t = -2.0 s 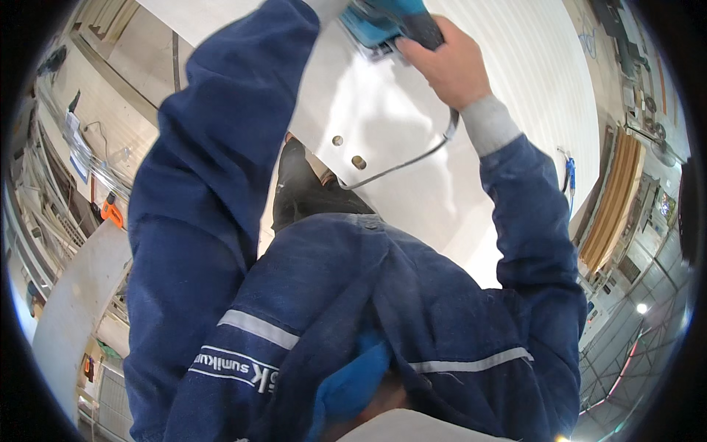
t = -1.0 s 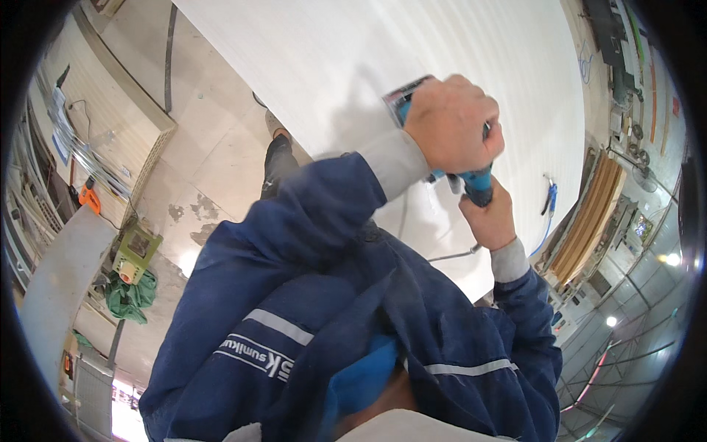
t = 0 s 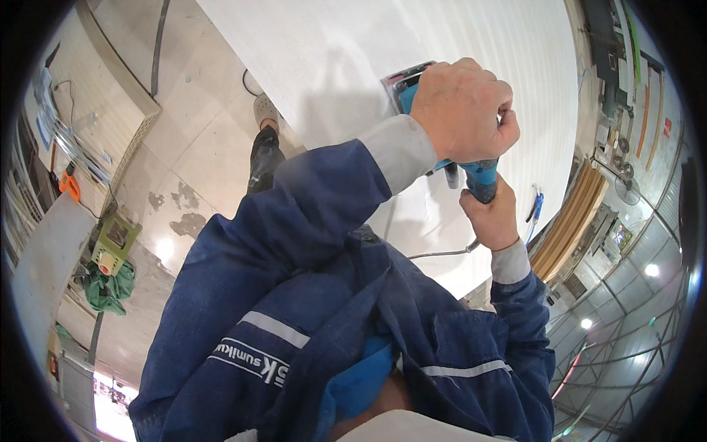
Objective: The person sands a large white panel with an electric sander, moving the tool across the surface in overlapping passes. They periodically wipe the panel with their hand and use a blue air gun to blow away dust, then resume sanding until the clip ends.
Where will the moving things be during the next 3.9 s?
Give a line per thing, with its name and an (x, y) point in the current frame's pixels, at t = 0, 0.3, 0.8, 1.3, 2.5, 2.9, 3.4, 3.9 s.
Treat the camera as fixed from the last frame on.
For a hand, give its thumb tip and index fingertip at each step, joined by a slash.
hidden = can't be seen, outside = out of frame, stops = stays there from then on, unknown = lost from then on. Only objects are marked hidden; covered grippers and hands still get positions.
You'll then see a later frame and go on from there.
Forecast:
teal electric sander: (444, 138) (450, 162) (433, 63) (419, 177) (423, 173) (400, 120) (421, 177) (402, 135)
left hand: (501, 116)/(493, 113) (507, 149)/(498, 146) (484, 1)/outside (475, 185)/(470, 179) (472, 183)/(475, 181) (407, 81)/(415, 75) (459, 183)/(462, 181) (442, 124)/(446, 120)
right hand: (468, 198)/(473, 185) (468, 220)/(473, 207) (443, 117)/(451, 108) (436, 245)/(442, 231) (414, 256)/(422, 240) (390, 199)/(404, 176) (409, 262)/(416, 240) (404, 232)/(413, 208)

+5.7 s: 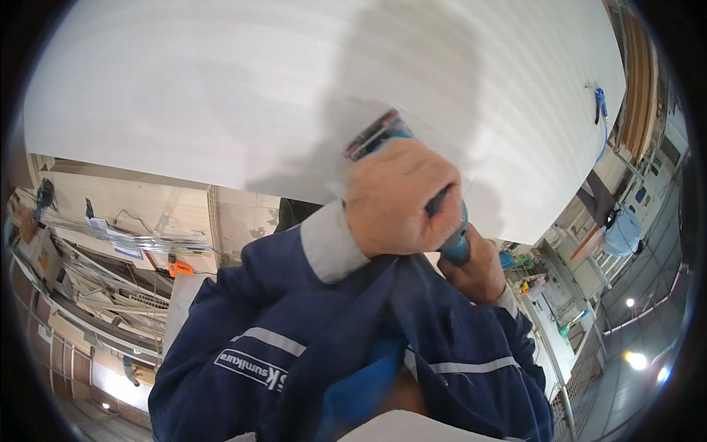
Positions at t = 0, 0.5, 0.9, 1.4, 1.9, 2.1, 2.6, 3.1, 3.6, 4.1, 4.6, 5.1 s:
teal electric sander: (407, 175) (380, 173) (389, 183) (379, 176) (334, 101) (397, 123) (401, 123) (404, 122) (392, 113) (385, 105) (363, 107) (400, 107)
left hand: (449, 187)/(450, 185) (406, 179)/(407, 178) (424, 191)/(425, 189) (412, 178)/(413, 173) outside (374, 19)/(359, 14) (388, 20)/(370, 15) (393, 9)/(375, 19) (397, 7)/(386, 19) outside outside outside/(410, 1)
right hand: (445, 258)/(453, 239) (430, 254)/(438, 230) (431, 262)/(439, 238) (434, 251)/(442, 231) (374, 96)/(381, 69) (422, 155)/(434, 123) (424, 155)/(434, 119) (435, 153)/(439, 126) (421, 161)/(423, 142) (417, 141)/(421, 127) (397, 128)/(402, 109) (420, 160)/(424, 145)

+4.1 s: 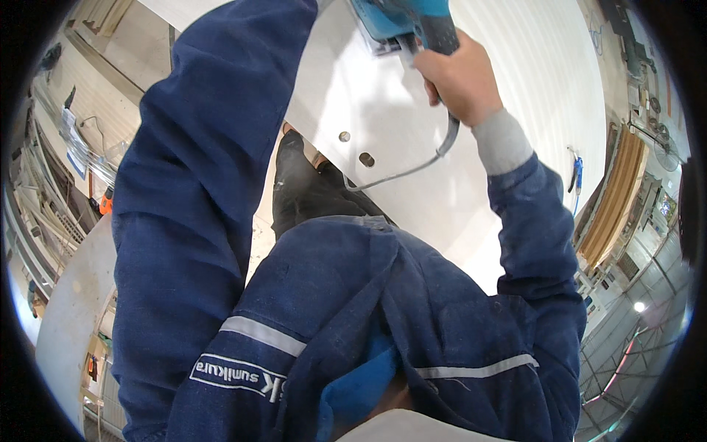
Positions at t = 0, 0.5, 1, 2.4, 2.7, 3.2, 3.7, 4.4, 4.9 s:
teal electric sander: (400, 18) (382, 15) (411, 23) (466, 176) (431, 65) outside outside (460, 175) (463, 196)
left hand: outside outside outside (525, 160)/(516, 157) (488, 13)/(478, 19) outside outside (477, 132)/(485, 129) (361, 127)/(350, 67)
right hand: (415, 56)/(420, 57) (402, 40)/(408, 41) (411, 80)/(417, 78) (440, 220)/(445, 213) (413, 129)/(419, 124) (396, 52)/(403, 54) outside (443, 217)/(464, 189) (454, 237)/(462, 230)

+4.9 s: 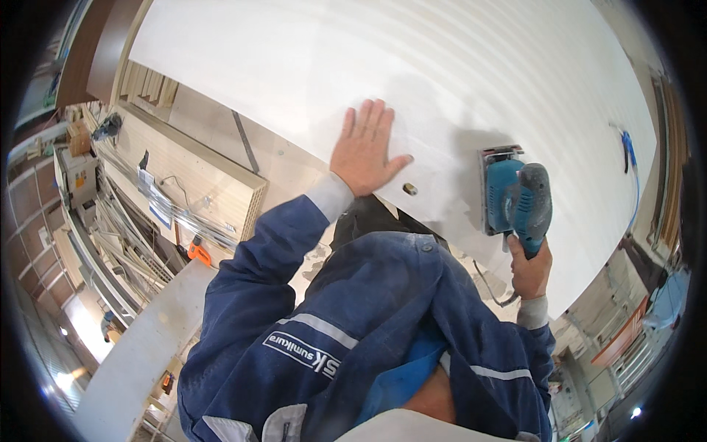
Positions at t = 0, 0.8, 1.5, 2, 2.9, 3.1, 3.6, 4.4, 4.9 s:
teal electric sander: (515, 199) (230, 40) (229, 83) (218, 88) (201, 73) (185, 65) (166, 39) (153, 39) (135, 38)
blue air gun: (627, 148) (627, 148) (627, 148) (617, 110) (362, 202) (390, 188) (390, 139) (366, 1) outside
left hand: (409, 155)/(387, 108) (232, 36)/(216, 32) (221, 82)/(201, 78) (213, 83)/(185, 89) (202, 66)/(176, 61) (185, 53)/(160, 59) (169, 29)/(156, 39) (154, 36)/(138, 41) (136, 31)/(128, 39)
right hand: (512, 239)/(522, 233) (243, 81)/(264, 73) (607, 156)/(632, 171) (612, 133)/(623, 132) (391, 215)/(404, 213) (415, 201)/(428, 204) (408, 178)/(420, 179) (378, 44)/(391, 47) outside

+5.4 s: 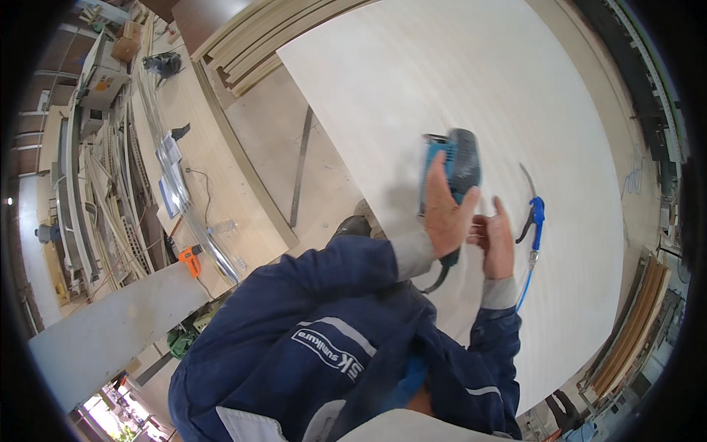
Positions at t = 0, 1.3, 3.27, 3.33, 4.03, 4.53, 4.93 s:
teal electric sander: (451, 175) (470, 127) (407, 16) (407, 17) (392, 49) (382, 86) (385, 73)
left hand: (470, 186)/(439, 152) (371, 121)/(382, 86) outside outside (439, 34)/(433, 34) (417, 75)/(404, 73) (424, 61)/(412, 59)
right hand: (482, 226)/(506, 204) (458, 152)/(485, 148) (394, 24)/(430, 22) (394, 26)/(431, 24) (375, 73)/(395, 67) (356, 147)/(367, 149) (357, 129)/(372, 131)

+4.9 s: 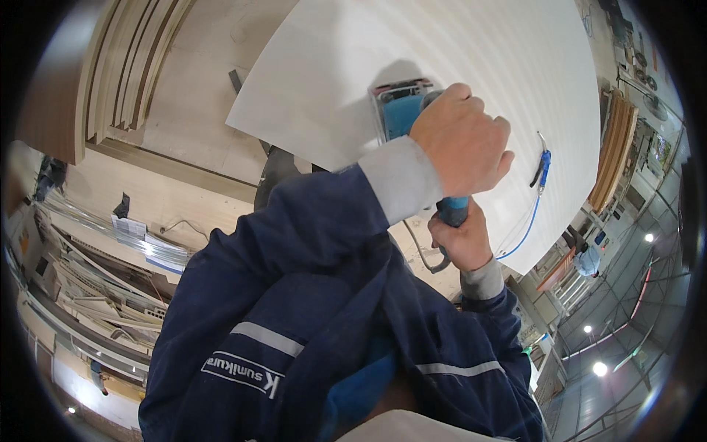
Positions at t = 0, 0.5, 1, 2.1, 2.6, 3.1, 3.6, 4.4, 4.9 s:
teal electric sander: (425, 133) (424, 138) (415, 128) (422, 153) (422, 122) (432, 96) (430, 94) (413, 26) (394, 162)
left hand: (500, 163)/(480, 146) (499, 165)/(480, 148) (495, 149)/(480, 132) (497, 172)/(485, 156) (505, 136)/(488, 117) (508, 58)/(473, 36) (512, 64)/(483, 46) outside (463, 176)/(455, 164)
right hand: (435, 231)/(436, 212) (436, 233)/(438, 215) (437, 223)/(438, 204) (435, 237)/(438, 221) (440, 213)/(440, 192) (429, 135)/(430, 115) (413, 141)/(416, 119) (432, 53)/(430, 48) (417, 234)/(417, 207)

